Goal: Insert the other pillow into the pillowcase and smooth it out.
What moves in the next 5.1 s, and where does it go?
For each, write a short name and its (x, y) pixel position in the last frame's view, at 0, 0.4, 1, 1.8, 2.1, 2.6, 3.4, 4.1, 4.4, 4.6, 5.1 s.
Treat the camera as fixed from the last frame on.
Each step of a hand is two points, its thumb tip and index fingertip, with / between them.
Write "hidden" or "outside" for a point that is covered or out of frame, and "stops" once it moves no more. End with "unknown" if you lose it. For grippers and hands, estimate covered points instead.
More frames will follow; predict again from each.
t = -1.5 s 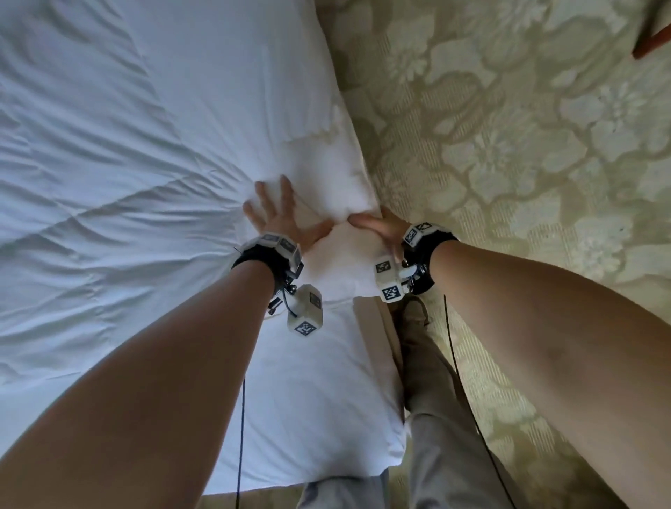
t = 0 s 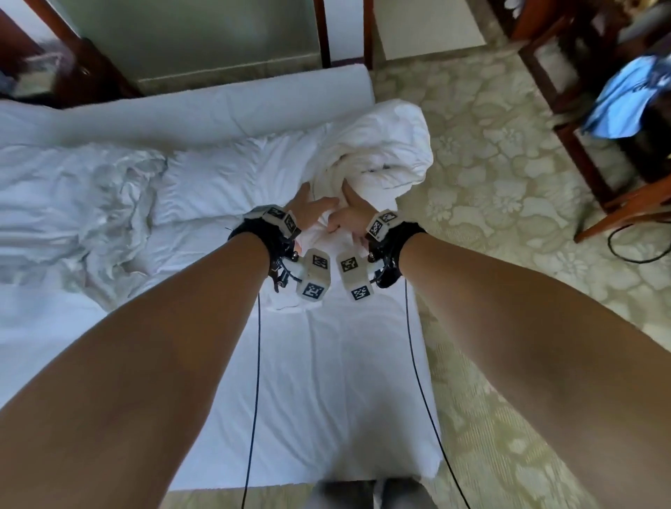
white quilted duvet: (225, 205) (133, 210) (86, 229) (70, 182) (103, 160) (105, 196) (46, 227) (61, 237) (59, 236) (44, 237) (39, 235)
right hand: (331, 226)/(340, 178) (165, 224)/(173, 176) (100, 260)/(109, 249) (137, 182)/(155, 154) (150, 174)/(183, 137) (135, 207)/(168, 182) (67, 248)/(93, 220) (35, 262)/(84, 239) (30, 260)/(93, 243) outside/(37, 254) (30, 274)/(66, 243)

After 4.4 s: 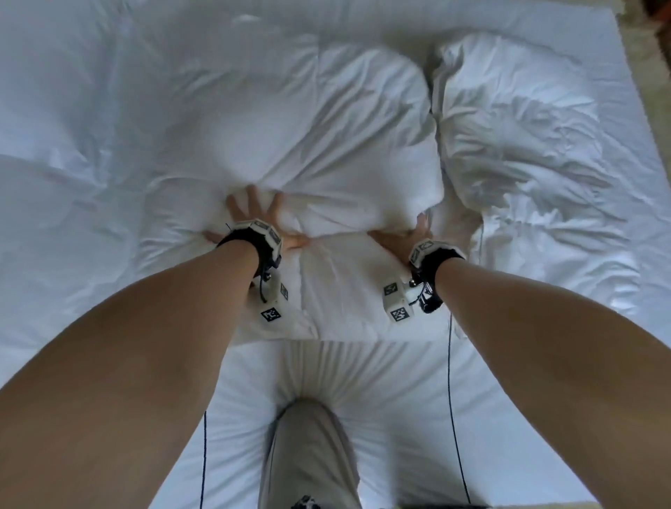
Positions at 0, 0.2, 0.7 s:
white quilted duvet: (393, 194) (371, 192) (403, 194)
left hand: (315, 242)/(277, 192) (260, 249)/(219, 203) (323, 244)/(291, 202)
right hand: (358, 227)/(414, 209) (278, 225)/(320, 212) (381, 253)/(410, 209)

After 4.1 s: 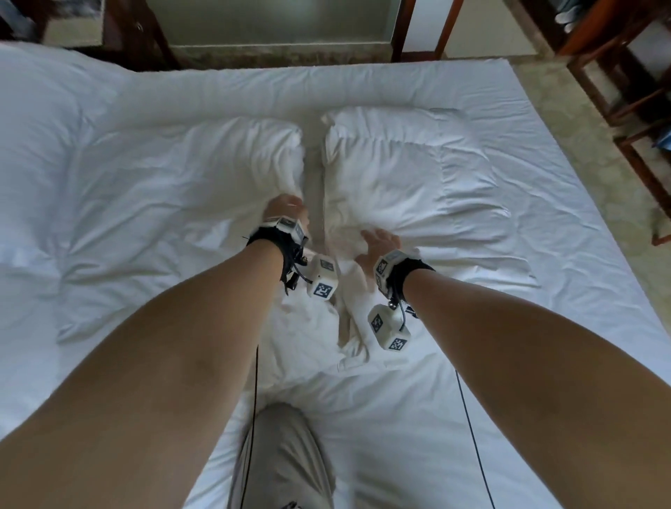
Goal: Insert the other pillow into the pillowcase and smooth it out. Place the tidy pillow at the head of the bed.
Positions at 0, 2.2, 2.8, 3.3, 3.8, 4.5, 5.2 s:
white quilted duvet: (309, 231) (316, 235) (428, 201) (411, 192) (525, 181) (526, 166) (487, 202)
left hand: (305, 212)/(301, 207) (315, 142)/(288, 134) (513, 146)/(538, 134) (476, 106)/(469, 97) outside/(642, 113) (618, 227)/(618, 189) (539, 254)/(469, 225)
right hand: (356, 259)/(363, 232) (333, 203)/(338, 176) unknown

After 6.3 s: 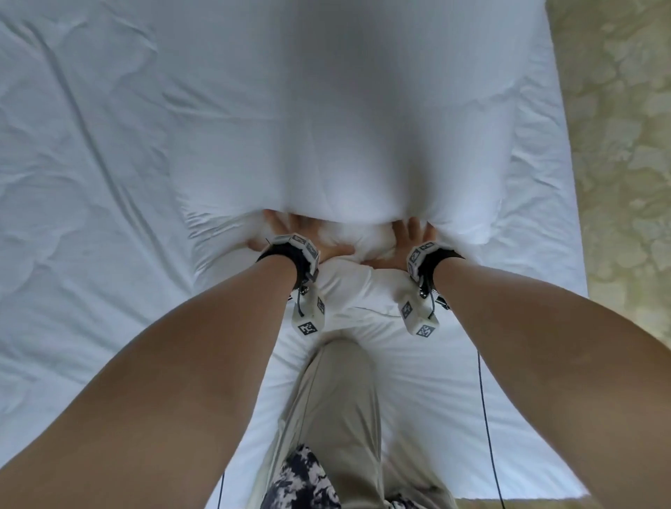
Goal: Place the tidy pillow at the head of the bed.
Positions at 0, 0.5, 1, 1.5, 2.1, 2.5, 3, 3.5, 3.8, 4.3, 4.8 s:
white quilted duvet: (346, 136) (340, 150) (345, 144) (345, 144) (345, 144) (345, 144) (345, 144) (345, 144) (345, 144) (345, 144) (335, 165)
left hand: (359, 246)/(315, 207) (356, 290)/(322, 237) (289, 508)/(282, 432) outside unknown
right hand: (353, 258)/(388, 218) (380, 317)/(408, 268) outside/(491, 468) outside unknown

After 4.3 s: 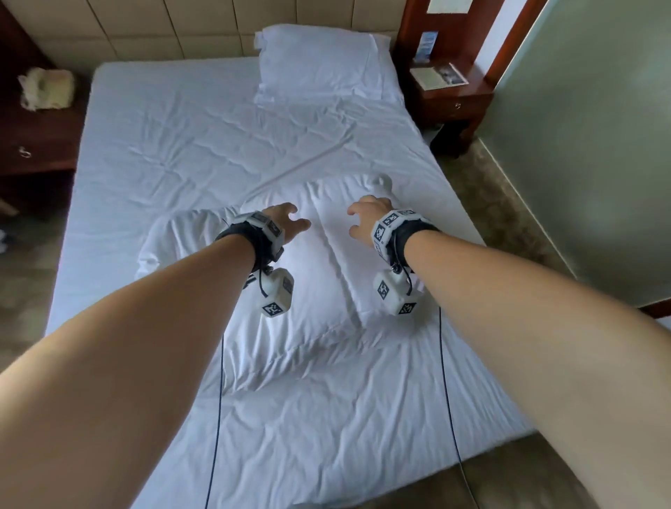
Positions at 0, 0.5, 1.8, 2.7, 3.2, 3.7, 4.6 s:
white quilted duvet: (288, 273) (282, 281) (272, 293) (282, 296) (288, 285) (289, 291) (291, 285)
left hand: (306, 221)/(291, 210) (341, 248)/(305, 218) (344, 313)/(311, 298) (329, 323)/(291, 309) (280, 305)/(262, 286) (238, 293)/(205, 269) (252, 274)/(226, 255)
right hand: (352, 229)/(351, 211) (350, 268)/(368, 218) (363, 323)/(387, 292) (349, 323)/(381, 299) (319, 306)/(322, 275) (224, 296)/(249, 254) (270, 281)/(275, 256)

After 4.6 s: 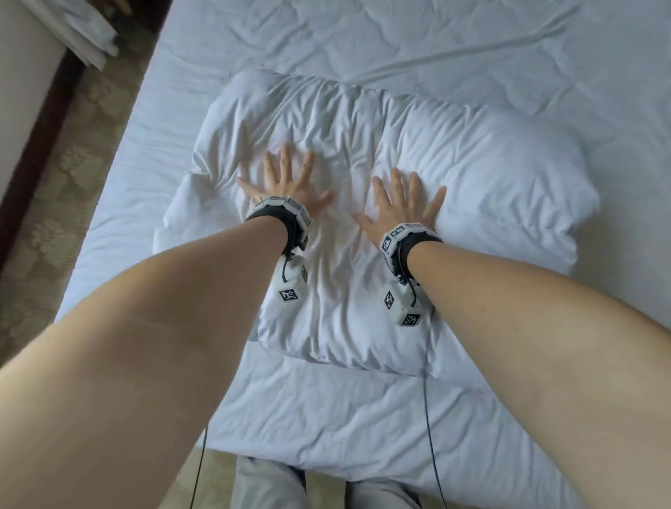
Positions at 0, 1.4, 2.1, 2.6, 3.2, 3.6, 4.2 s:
white quilted duvet: (377, 220) (359, 227) (374, 218) stops
left hand: (339, 191)/(315, 149) (421, 214)/(399, 188) (516, 331)/(480, 298) unknown
right hand: (358, 210)/(378, 178) (463, 224)/(493, 197) (639, 354)/(614, 306) outside unknown

